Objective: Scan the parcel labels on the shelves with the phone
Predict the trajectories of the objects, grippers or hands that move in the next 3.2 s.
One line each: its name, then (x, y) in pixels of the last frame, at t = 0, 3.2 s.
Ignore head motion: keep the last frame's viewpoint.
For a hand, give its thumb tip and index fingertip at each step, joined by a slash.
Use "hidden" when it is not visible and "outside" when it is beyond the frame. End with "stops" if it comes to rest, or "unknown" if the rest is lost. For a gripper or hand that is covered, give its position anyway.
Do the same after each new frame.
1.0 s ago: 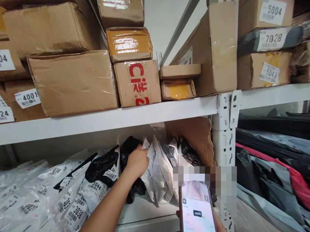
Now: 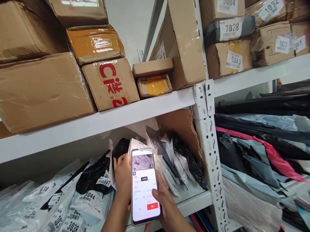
smartphone: (144, 186) (172, 189)
left hand: (132, 161)/(134, 163) (150, 161)/(146, 155)
right hand: (149, 187)/(145, 165) (173, 211)/(173, 168)

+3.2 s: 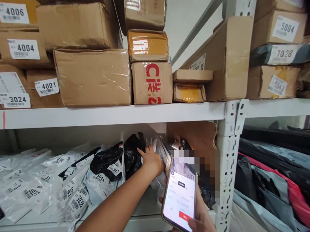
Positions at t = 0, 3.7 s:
smartphone: (180, 195) (218, 205)
left hand: (158, 163)/(154, 156) (158, 157)/(157, 150)
right hand: (185, 216)/(181, 175) (216, 189)/(201, 196)

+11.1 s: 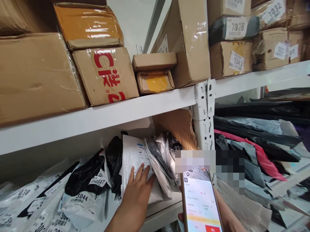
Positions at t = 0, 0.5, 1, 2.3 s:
smartphone: hidden hidden (183, 199) (171, 170)
white bubble mailer: (137, 164) (138, 159) (141, 168) (143, 171)
grey plastic mailer bag: (159, 164) (159, 164) (157, 165) (153, 157)
left hand: (149, 202)/(155, 173) (155, 174)/(150, 163) (147, 155)/(146, 164) (135, 168)/(149, 161)

